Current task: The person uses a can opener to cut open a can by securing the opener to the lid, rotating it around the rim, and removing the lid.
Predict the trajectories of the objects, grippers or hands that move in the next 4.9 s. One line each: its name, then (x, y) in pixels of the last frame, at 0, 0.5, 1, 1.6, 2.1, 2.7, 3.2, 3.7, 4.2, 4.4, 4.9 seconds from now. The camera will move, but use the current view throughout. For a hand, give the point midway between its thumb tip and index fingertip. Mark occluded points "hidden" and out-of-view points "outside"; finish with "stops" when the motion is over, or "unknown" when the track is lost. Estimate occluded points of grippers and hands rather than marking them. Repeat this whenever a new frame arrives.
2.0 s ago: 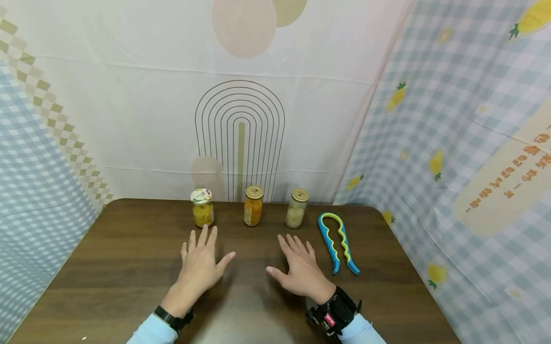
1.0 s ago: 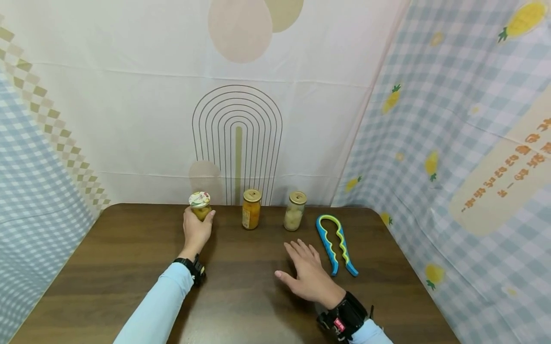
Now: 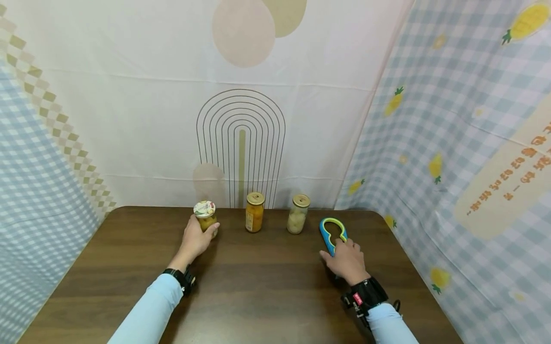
glass jar of yellow fruit: (207, 223) (210, 232) (211, 242) (211, 242) (212, 242) (214, 242) (229, 244) (245, 250) (252, 251) stops
white patterned jar lid: (204, 208) (207, 218) (209, 227) (209, 228) (209, 227) (212, 225) (229, 226) (247, 233) (260, 233) stops
blue and green jar opener: (337, 245) (337, 244) (337, 243) (337, 244) (336, 243) (339, 237) (335, 217) (291, 219) (258, 234) stops
left hand: (210, 219) (214, 229) (216, 237) (215, 237) (216, 237) (219, 234) (233, 234) (252, 244) (261, 243) (262, 243) (265, 248)
right hand: (330, 247) (335, 257) (336, 258) (335, 258) (335, 258) (340, 252) (334, 233) (300, 242) (275, 253) (275, 254) (278, 259)

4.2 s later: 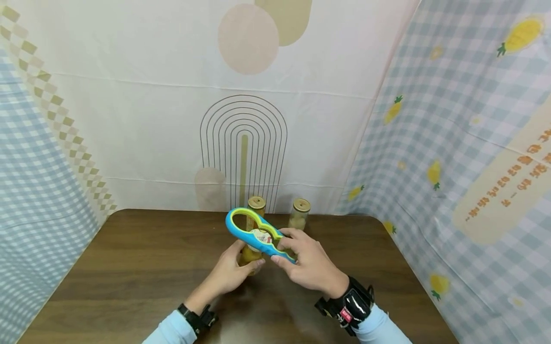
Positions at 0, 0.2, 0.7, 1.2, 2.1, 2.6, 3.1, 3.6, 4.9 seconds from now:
glass jar of yellow fruit: (253, 254) (254, 255) (256, 257) (255, 258) (253, 261) (252, 265) (251, 269) (250, 269) (234, 258)
white patterned jar lid: (262, 237) (261, 237) (264, 240) (264, 241) (261, 244) (259, 246) (258, 250) (257, 250) (276, 244)
blue and green jar opener: (261, 237) (260, 237) (261, 240) (260, 240) (257, 243) (255, 246) (254, 251) (253, 250) (272, 243)
left hand: (262, 246) (263, 247) (266, 251) (265, 252) (265, 253) (263, 255) (261, 258) (260, 257) (244, 252)
right hand: (277, 256) (277, 257) (280, 263) (276, 248) (274, 248) (273, 248) (272, 251) (271, 251) (289, 246)

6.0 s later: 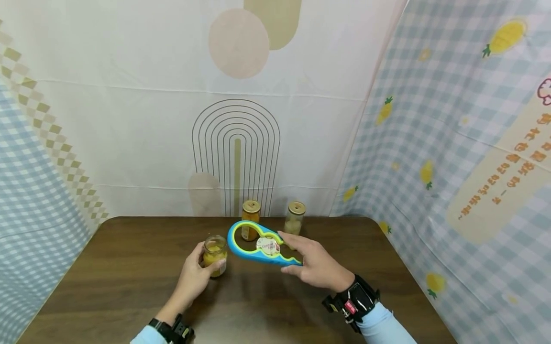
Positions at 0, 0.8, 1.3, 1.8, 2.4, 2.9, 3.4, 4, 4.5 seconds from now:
glass jar of yellow fruit: (215, 256) (206, 231) (204, 224) stops
white patterned jar lid: (268, 246) (271, 249) (268, 252) (265, 254) (267, 253) (266, 251) (266, 250) (263, 251) (260, 255)
blue and green jar opener: (264, 245) (267, 248) (264, 251) (262, 253) (264, 252) (263, 250) (262, 249) (259, 250) (256, 254)
left hand: (223, 249) (212, 227) (210, 220) (209, 220) (205, 222) (210, 248) (226, 259) (235, 261) (247, 250)

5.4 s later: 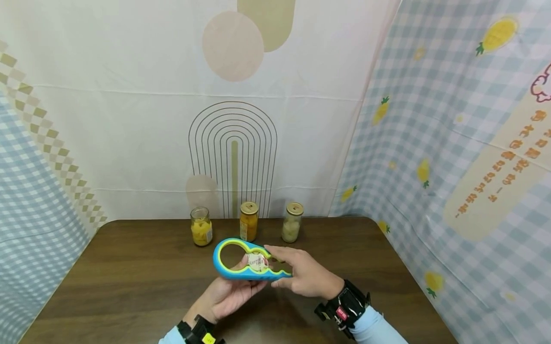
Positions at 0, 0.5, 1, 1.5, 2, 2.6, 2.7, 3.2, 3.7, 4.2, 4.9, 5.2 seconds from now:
white patterned jar lid: (257, 261) (255, 260) (253, 261) (252, 260) (235, 271) (218, 281) (216, 282) (209, 287) (203, 285) (195, 274) stops
blue and green jar opener: (252, 262) (251, 261) (250, 261) (254, 259) (259, 254) (262, 249) (263, 249) (266, 249) stops
left hand: (257, 253) (256, 252) (255, 254) (256, 255) (249, 270) (229, 284) (228, 285) (219, 291) (211, 292) (203, 279) (203, 274) (203, 273)
right hand: (269, 263) (267, 262) (268, 262) (270, 261) (275, 258) (277, 254) (278, 254) (282, 254) stops

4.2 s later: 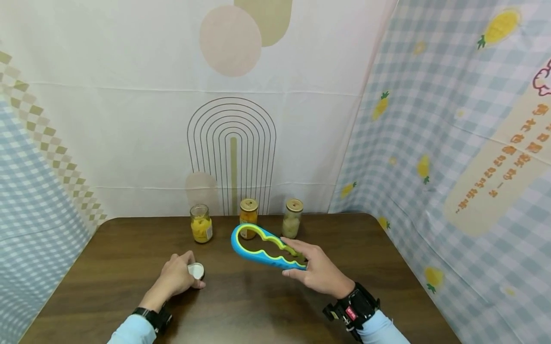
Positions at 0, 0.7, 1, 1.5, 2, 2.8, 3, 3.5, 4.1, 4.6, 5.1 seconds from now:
left hand: (203, 276) (203, 271) (203, 270) (203, 270) (202, 269) (217, 264) (230, 267) (237, 270) (236, 253) (240, 232) (253, 222)

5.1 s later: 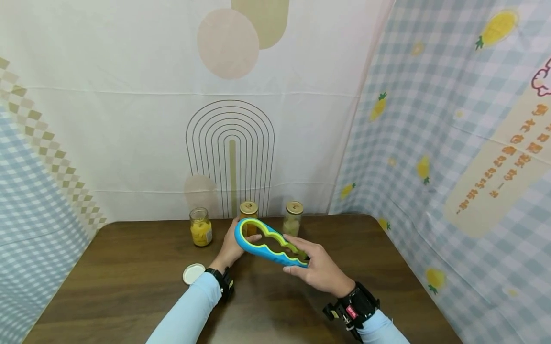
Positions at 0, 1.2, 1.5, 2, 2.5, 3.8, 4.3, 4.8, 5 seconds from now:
blue and green jar opener: (270, 243) (269, 244) (270, 244) (270, 242) (271, 241) (269, 240) (265, 243) (259, 243) (258, 242)
jar of orange fruit with gold lid: (249, 221) (250, 221) (251, 222) (250, 223) (245, 230) (244, 263) (249, 260) (255, 259) (255, 258)
left hand: (253, 224) (253, 223) (254, 223) (256, 225) (249, 234) (251, 264) (256, 258) (261, 258) (261, 257)

